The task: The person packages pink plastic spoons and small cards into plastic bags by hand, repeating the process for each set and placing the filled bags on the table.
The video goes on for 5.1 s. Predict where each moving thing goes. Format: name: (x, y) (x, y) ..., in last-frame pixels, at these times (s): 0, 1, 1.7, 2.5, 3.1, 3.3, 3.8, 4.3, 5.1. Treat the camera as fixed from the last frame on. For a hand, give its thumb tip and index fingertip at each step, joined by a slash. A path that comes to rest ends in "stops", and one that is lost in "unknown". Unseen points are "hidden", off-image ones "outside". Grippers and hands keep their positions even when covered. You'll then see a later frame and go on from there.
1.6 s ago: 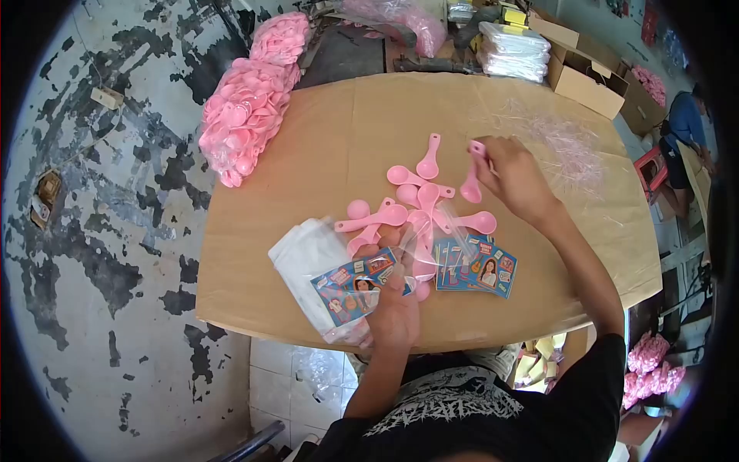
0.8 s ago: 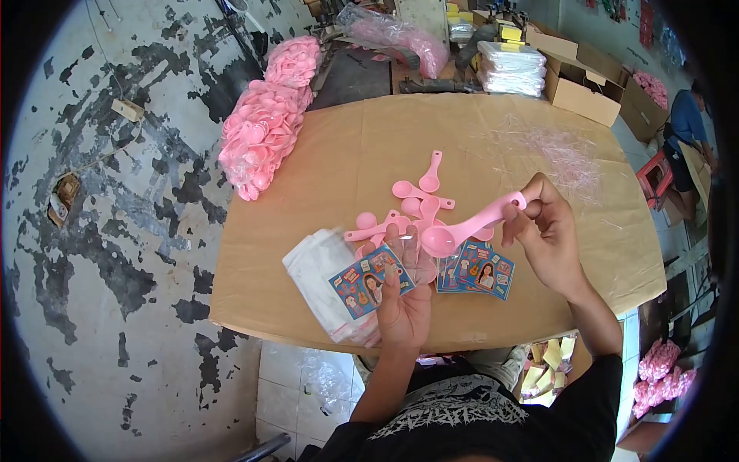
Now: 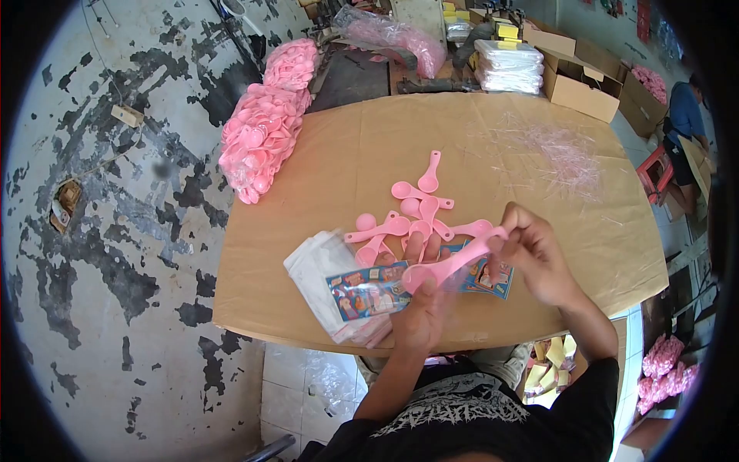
pink plastic spoon: (449, 266) (442, 280) (451, 263) (482, 222) (475, 239) (459, 249) (477, 265) (471, 264) (471, 280)
blue picture card with yellow back: (369, 291) (369, 296) (384, 282) (497, 232) (488, 256) (476, 264) (469, 278) (462, 290) (461, 305)
clear plastic bag: (402, 284) (405, 287) (415, 274) (497, 220) (486, 240) (470, 248) (479, 263) (457, 263) (454, 288)
left hand: (425, 286)/(390, 242) (390, 291)/(395, 242) (386, 278)/(371, 243) outside outside outside (500, 272)/(454, 224) (433, 250)/(439, 227) (422, 254)/(425, 223)
right hand: (490, 244)/(502, 249) (459, 279)/(455, 260) (473, 268)/(475, 255) (513, 191)/(516, 189) (501, 207)/(509, 205) (493, 215)/(501, 212) (489, 225)/(492, 225) (471, 217)/(459, 199) (519, 177)/(524, 172)

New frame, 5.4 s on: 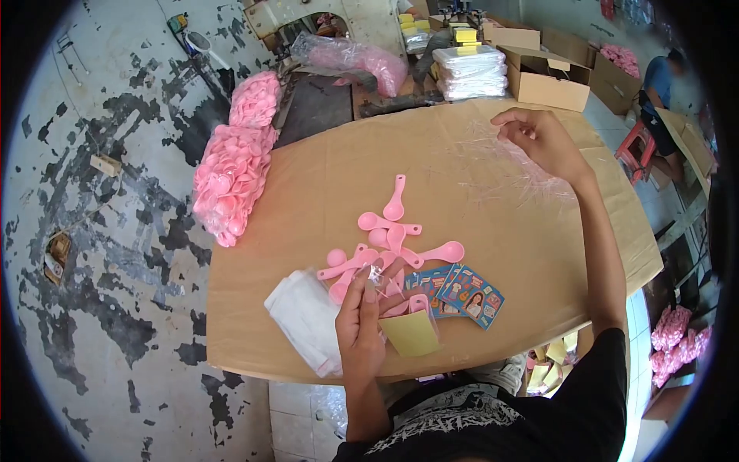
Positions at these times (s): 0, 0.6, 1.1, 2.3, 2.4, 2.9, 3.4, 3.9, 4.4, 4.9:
pink plastic spoon: (418, 305) (428, 296) (428, 293) (434, 286) (444, 293) hidden hidden hidden hidden hidden
blue picture card with yellow back: (410, 334) (431, 327) (426, 329) (431, 327) (437, 333) hidden hidden hidden hidden hidden
clear plastic bag: (404, 315) (429, 316) (423, 319) (430, 318) (436, 323) hidden hidden hidden hidden hidden
blue picture card with yellow back: (477, 299) (477, 299) (477, 299) (477, 299) (477, 299) (477, 299) (477, 299) (474, 296) (472, 293) (468, 281)
clear plastic bag: hidden hidden hidden hidden hidden hidden hidden (391, 332) (402, 305) (391, 294)
left hand: (367, 287)/(375, 258) (394, 289)/(401, 269) (398, 290)/(407, 270) (418, 305)/(402, 306) (430, 315)/(413, 312) (341, 368)/(329, 346) (347, 367)/(329, 342) (365, 377)/(369, 330) (399, 299)/(390, 280) (393, 288)/(392, 266)
right hand: (512, 138)/(501, 130) (439, 295)/(425, 284) (435, 291)/(421, 282) (471, 273)/(454, 270) (464, 304)/(446, 291) (491, 324)/(488, 307) (343, 322)/(348, 316) (409, 331)/(395, 326) (483, 301)/(478, 281) (478, 278)/(469, 270)

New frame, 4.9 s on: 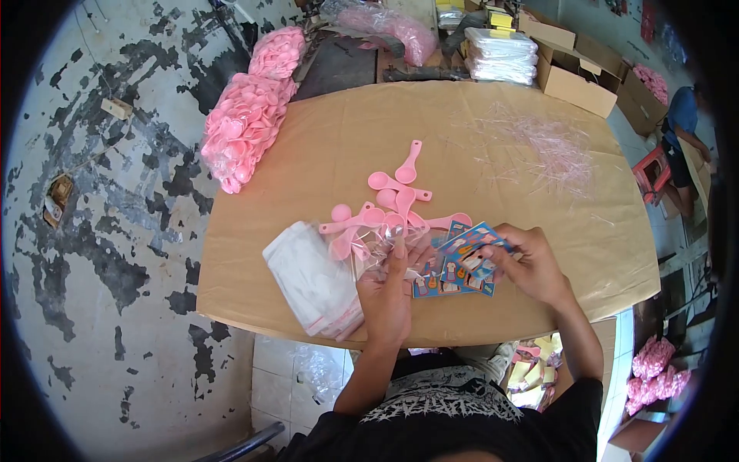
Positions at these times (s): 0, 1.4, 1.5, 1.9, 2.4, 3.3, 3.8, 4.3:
pink plastic spoon: (409, 165) (409, 165) (409, 165) (409, 165) (409, 165) (470, 200) (407, 241) (423, 251)
blue picture card with yellow back: (475, 253) (400, 289) (388, 300) (373, 283) (354, 278) (337, 259) (376, 254) (394, 269)
clear plastic bag: (395, 254) (410, 288) (408, 296) (396, 272) (381, 272) (362, 250) (397, 247) (458, 263)
left hand: (398, 247)/(400, 226) (436, 296)/(432, 244) (422, 318)/(413, 284) (415, 283)/(371, 261) (376, 277)/(345, 255) (365, 260)/(330, 234) (367, 259)/(375, 218) (474, 290)/(463, 249)
right hand: (485, 252)/(477, 242) (450, 286)/(441, 276) (447, 291)/(435, 280) (471, 251)/(454, 239) (450, 175)/(436, 166) (475, 214)/(481, 211) (417, 248)/(412, 226) (460, 247)/(462, 228)

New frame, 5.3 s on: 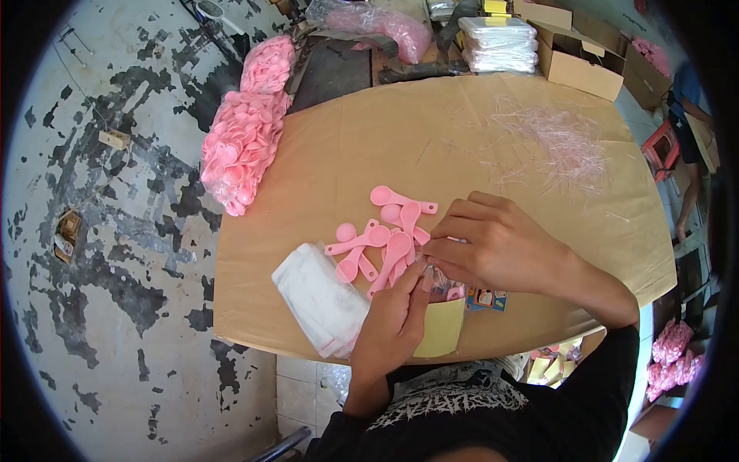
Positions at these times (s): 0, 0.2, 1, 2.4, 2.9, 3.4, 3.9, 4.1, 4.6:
pink plastic spoon: (454, 293) (454, 302) (431, 282) (447, 275) (461, 272) hidden hidden hidden hidden
blue picture card with yellow back: (439, 328) (438, 334) (419, 310) (450, 306) (452, 304) hidden hidden hidden hidden
clear plastic bag: (440, 310) (439, 314) (416, 291) (449, 300) (452, 298) hidden hidden hidden hidden
clear plastic bag: hidden hidden hidden hidden hidden hidden (317, 291) (327, 262) (402, 269)
left hand: (427, 282)/(429, 262) (430, 290)/(435, 271) (382, 266)/(400, 241) (418, 292)/(437, 283) (449, 304)/(436, 290) (329, 333)/(323, 321) (332, 337)/(330, 323) (325, 338)/(324, 325) (391, 273)/(404, 247)
right hand: (449, 266)/(452, 253) (455, 279)/(461, 263) (538, 126)/(536, 114) (489, 273)/(478, 281) (483, 280)/(462, 273) (416, 308)/(414, 291) (346, 290)/(354, 285) (357, 256)/(350, 254) (486, 261)/(486, 242)

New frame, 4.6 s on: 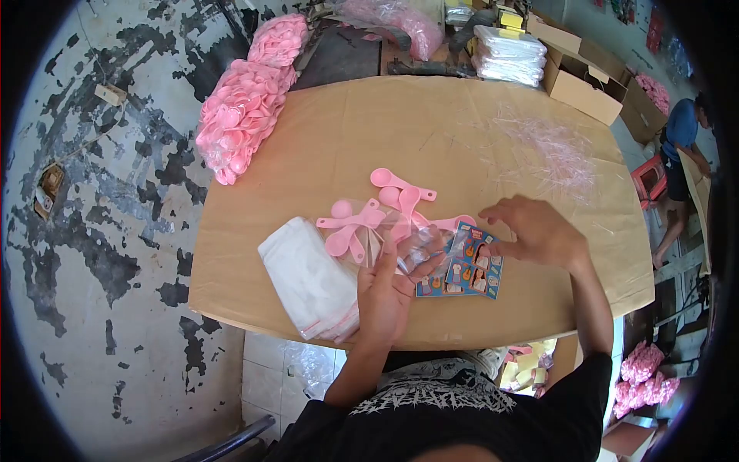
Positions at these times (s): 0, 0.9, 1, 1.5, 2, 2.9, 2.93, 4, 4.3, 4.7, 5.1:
pink plastic spoon: (396, 182) (396, 182) (396, 182) (396, 182) (396, 182) (396, 182) (396, 182) (439, 256) (484, 182) (446, 248) (444, 271)
blue picture card with yellow back: (473, 259) (447, 257) (448, 261) (441, 260) (409, 276) (346, 296) (347, 291) (382, 265) (425, 178) (457, 287) (432, 299)
clear plastic bag: (406, 245) (377, 240) (386, 245) (435, 257) (424, 273) (376, 275) (374, 273) (412, 257) (453, 174) (446, 260) (439, 266)
left hand: (396, 247)/(410, 224) (402, 248)/(402, 230) (412, 256)/(414, 242) (442, 268)/(443, 243) (434, 274)/(423, 230) (392, 276)/(358, 260) (391, 275)/(356, 258) (404, 265)/(386, 223) (423, 282)/(377, 218) (463, 274)/(460, 247) (407, 242)/(412, 218)
right hand: (485, 248)/(485, 231) (466, 266)/(456, 256) (464, 270)/(452, 261) (462, 268)/(448, 254) (440, 272)/(437, 264) (485, 220)/(472, 221) (477, 212)/(467, 210) (480, 260)/(461, 247) (518, 199)/(521, 188) (455, 193)/(450, 142) (448, 197)/(435, 167)

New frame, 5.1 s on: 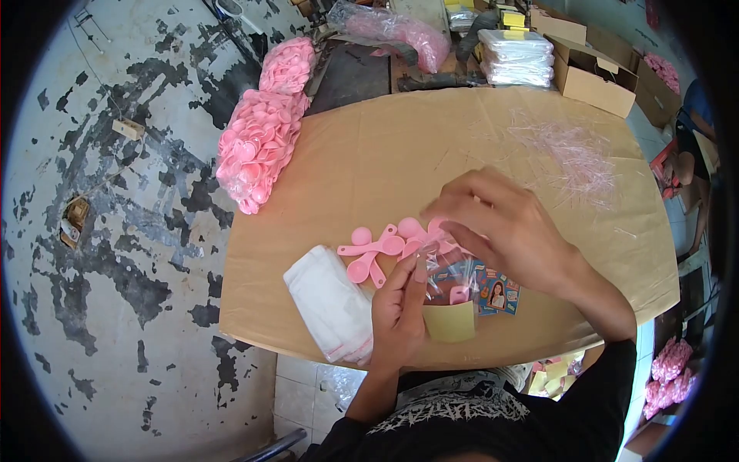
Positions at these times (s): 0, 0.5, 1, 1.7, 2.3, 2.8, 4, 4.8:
pink plastic spoon: (460, 296) (464, 310) (455, 303) (471, 275) (468, 274) (477, 283) hidden hidden
blue picture card with yellow back: (449, 322) (450, 339) (443, 330) (465, 314) (472, 306) (468, 322) hidden hidden
clear plastic bag: (449, 297) (451, 317) (442, 309) (464, 303) (470, 298) (469, 313) hidden hidden
clear plastic bag: hidden hidden hidden hidden hidden hidden (337, 302) (320, 226)
left hand: (419, 272)/(425, 247) (442, 284)/(442, 258) (418, 270)/(426, 243) (434, 273)/(447, 253) (447, 280)/(454, 260) (436, 294)/(454, 284) (344, 340)/(341, 332) (337, 342)/(331, 323)
right hand: (454, 230)/(437, 204) (461, 262)/(459, 251) (542, 195)/(534, 177) (474, 277)/(466, 263) (482, 268)/(470, 259) (503, 283)/(491, 287) (387, 308)/(394, 293) (370, 266)/(360, 259)

